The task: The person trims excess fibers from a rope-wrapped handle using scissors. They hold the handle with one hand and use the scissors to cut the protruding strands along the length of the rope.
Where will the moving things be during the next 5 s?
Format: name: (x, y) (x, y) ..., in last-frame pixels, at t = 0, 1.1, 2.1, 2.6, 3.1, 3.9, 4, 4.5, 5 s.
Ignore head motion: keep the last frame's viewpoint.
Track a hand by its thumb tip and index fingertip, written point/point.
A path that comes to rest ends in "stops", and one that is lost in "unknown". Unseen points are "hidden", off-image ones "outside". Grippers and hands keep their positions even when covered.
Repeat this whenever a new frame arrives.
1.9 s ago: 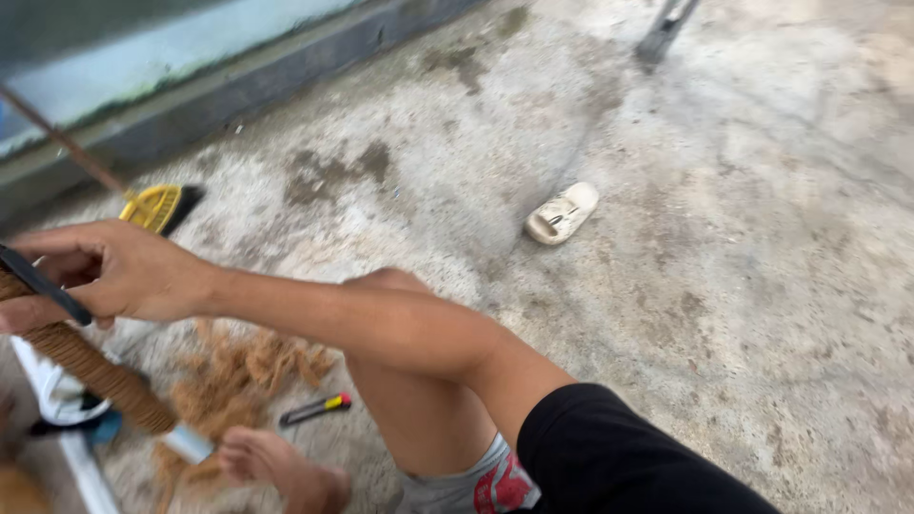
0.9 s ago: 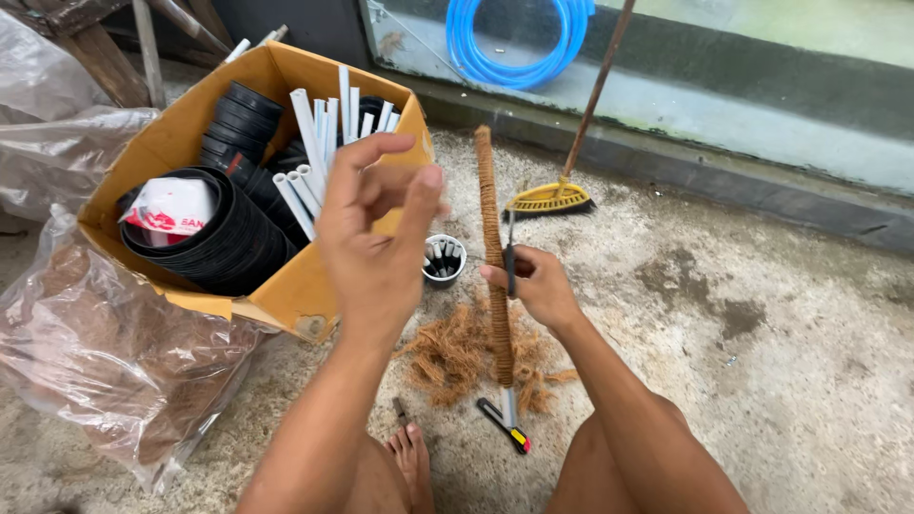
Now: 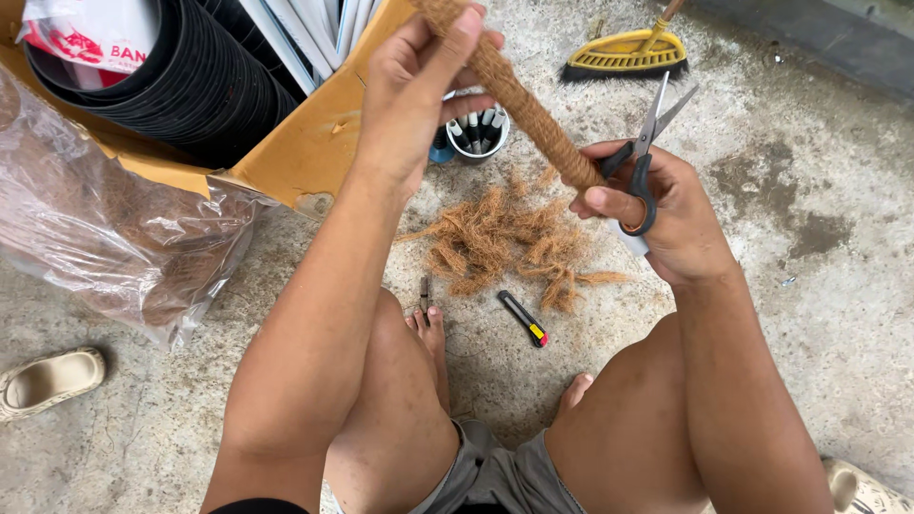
brown rope-wrapped white pipe: (500, 83) (582, 158) (570, 180) (567, 159) (566, 155) (564, 156) (566, 161) (568, 167) (583, 159)
black-handled scissors: (641, 154) (781, 185) (664, 156) (684, 153) (648, 143) (656, 148) (651, 151) (645, 157) (659, 150)
left hand: (472, 25)/(486, 21) (651, 136)/(623, 142) (617, 136)/(603, 168) (612, 127)/(611, 140) (607, 122)/(614, 132) (605, 145)/(592, 121) (605, 149)/(594, 126) (602, 158)/(593, 120) (616, 147)/(593, 141)
right hand: (594, 192)/(591, 156) (744, 176)/(777, 164) (660, 179)/(680, 146) (656, 178)/(692, 152) (627, 169)/(662, 140) (644, 174)/(680, 159) (643, 179)/(677, 160) (629, 182)/(667, 174) (638, 187)/(683, 153)

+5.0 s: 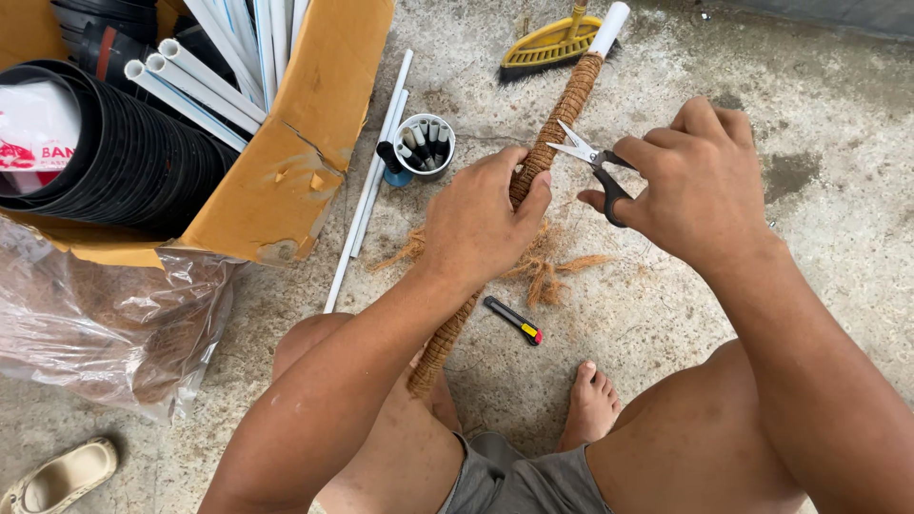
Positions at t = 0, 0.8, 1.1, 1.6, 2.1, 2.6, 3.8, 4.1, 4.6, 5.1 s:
brown rope-wrapped white pipe: (520, 193) (502, 187) (501, 186) (500, 179) (500, 181) (498, 179) (515, 175) (521, 179) stops
black-handled scissors: (598, 161) (597, 153) (587, 149) (591, 146) (577, 136) (592, 138) (629, 112) (617, 102) (637, 110) (667, 80)
left hand: (548, 176)/(527, 170) (533, 167)/(526, 164) (536, 164)/(520, 144) (530, 165)/(516, 169) (527, 168)/(508, 141) (529, 160)/(517, 148) (538, 160)/(530, 137) (551, 173)/(540, 150) (551, 175)/(541, 153) (539, 177)/(555, 175)
right hand: (586, 202)/(624, 159) (576, 194)/(620, 162) (567, 192)/(617, 150) (579, 184)/(625, 152) (576, 182)/(617, 144) (594, 188)/(626, 148) (611, 163)/(657, 124) (608, 159)/(654, 126) (615, 161)/(670, 126) (639, 136)/(690, 117)

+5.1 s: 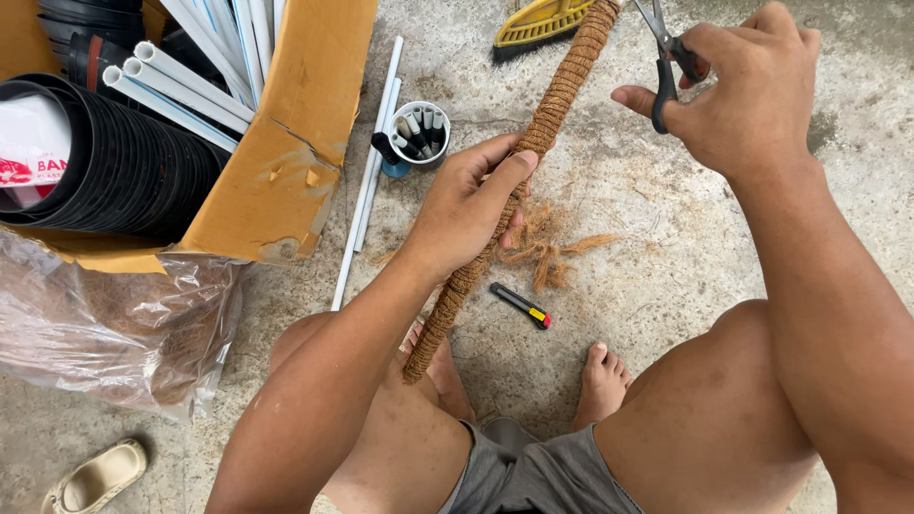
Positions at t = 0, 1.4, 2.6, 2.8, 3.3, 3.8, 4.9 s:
brown rope-wrapped white pipe: (520, 168) (561, 165) (659, 15) (638, 13) (542, 23) (561, 20) (618, 13)
black-handled scissors: (667, 50) (700, 35) (674, 45) (670, 28) (583, 127) (569, 123) (659, 67)
left hand: (535, 158)/(552, 156) (562, 179)/(566, 161) (503, 115)/(500, 80) (520, 144)/(532, 104) (504, 117)/(524, 141) (516, 134)/(542, 115) (548, 131)/(581, 150)
right hand: (640, 112)/(693, 88) (630, 82)/(640, 71) (629, 34)/(619, 39) (614, 39)/(613, 41) (575, 145)/(609, 122) (560, 144)/(602, 131) (587, 110)/(599, 80)

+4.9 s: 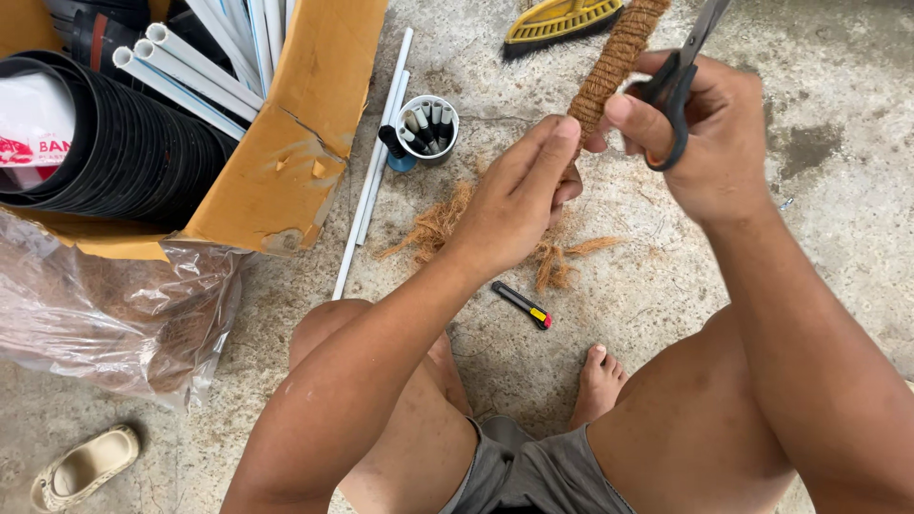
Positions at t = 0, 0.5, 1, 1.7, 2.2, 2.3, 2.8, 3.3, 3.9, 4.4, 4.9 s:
brown rope-wrapped white pipe: (646, 11) (604, 27) (591, 23) (601, 17) (612, 16) (607, 17) (607, 20) (615, 40) (623, 51) (636, 52) (656, 81)
black-handled scissors: (683, 69) (628, 103) (616, 122) (628, 116) (629, 85) (628, 86) (631, 87) (644, 93) (636, 115) (698, 86) (752, 41)
left hand: (568, 128)/(597, 149) (556, 117)/(592, 145) (556, 126)/(559, 151) (561, 120)/(573, 142) (562, 126)/(578, 153) (566, 124)/(576, 152) (569, 127)/(572, 152) (567, 147)/(552, 149) (557, 156)/(532, 136) (576, 159)/(550, 133) (609, 177)/(587, 165)
right hand: (608, 109)/(620, 80) (616, 127)/(657, 105) (629, 133)/(657, 137) (593, 153)/(650, 125) (596, 135)/(658, 103) (599, 138)/(660, 106) (610, 137)/(663, 109) (640, 154)/(691, 98) (614, 163)/(674, 129) (639, 105)/(656, 109) (690, 57)/(680, 57)

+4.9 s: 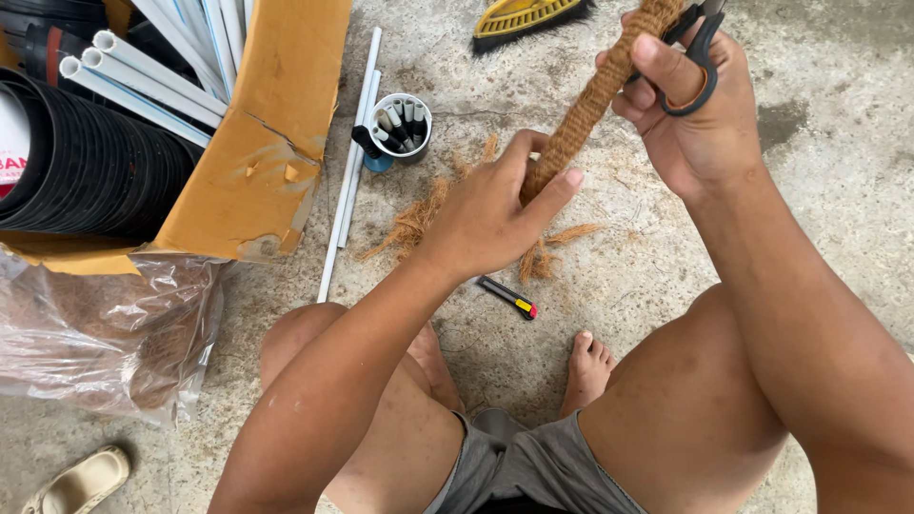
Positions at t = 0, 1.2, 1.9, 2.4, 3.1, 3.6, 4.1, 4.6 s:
brown rope-wrapped white pipe: (614, 71) (531, 80) (528, 78) (535, 92) (514, 96) (505, 102) (509, 103) (492, 100)
black-handled scissors: (703, 26) (574, 112) (582, 128) (567, 138) (557, 142) (551, 145) (539, 146) (542, 140)
left hand: (578, 169)/(556, 159) (523, 131)/(546, 131) (522, 140)/(518, 156) (522, 154)/(505, 144) (517, 153)/(480, 126) (510, 160)/(483, 152) (515, 176)/(495, 152) (504, 173)/(504, 147)
right hand: (644, 46)/(636, 47) (565, 144)/(604, 115) (566, 161)/(615, 136) (562, 162)/(603, 135) (552, 174)/(592, 143) (545, 175)/(585, 150) (534, 184)/(574, 148) (532, 180)/(575, 143)

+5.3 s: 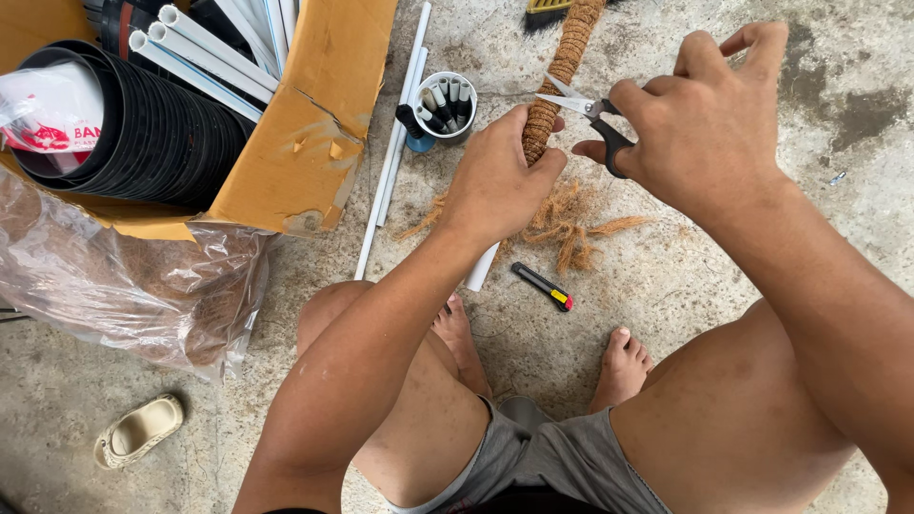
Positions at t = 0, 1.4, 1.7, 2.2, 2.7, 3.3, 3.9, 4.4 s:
brown rope-wrapped white pipe: (560, 74) (569, 76) (553, 80) (559, 80) (573, 86) (572, 92) (571, 97) (567, 99)
black-handled scissors: (596, 111) (638, 83) (625, 103) (621, 99) (621, 104) (609, 120) (608, 116) (618, 115)
left hand: (559, 154)/(551, 130) (564, 97)/(593, 96) (544, 89)/(577, 84) (537, 76)/(589, 95) (559, 95)/(589, 119) (583, 132)/(560, 138) (582, 141)/(554, 144) (568, 136)/(549, 152)
right hand: (587, 144)/(641, 108) (609, 140)/(669, 111) (595, 155)/(656, 112) (596, 144)/(652, 118) (606, 157)/(662, 114) (610, 167)/(658, 118) (607, 158)/(655, 124) (618, 171)/(666, 120)

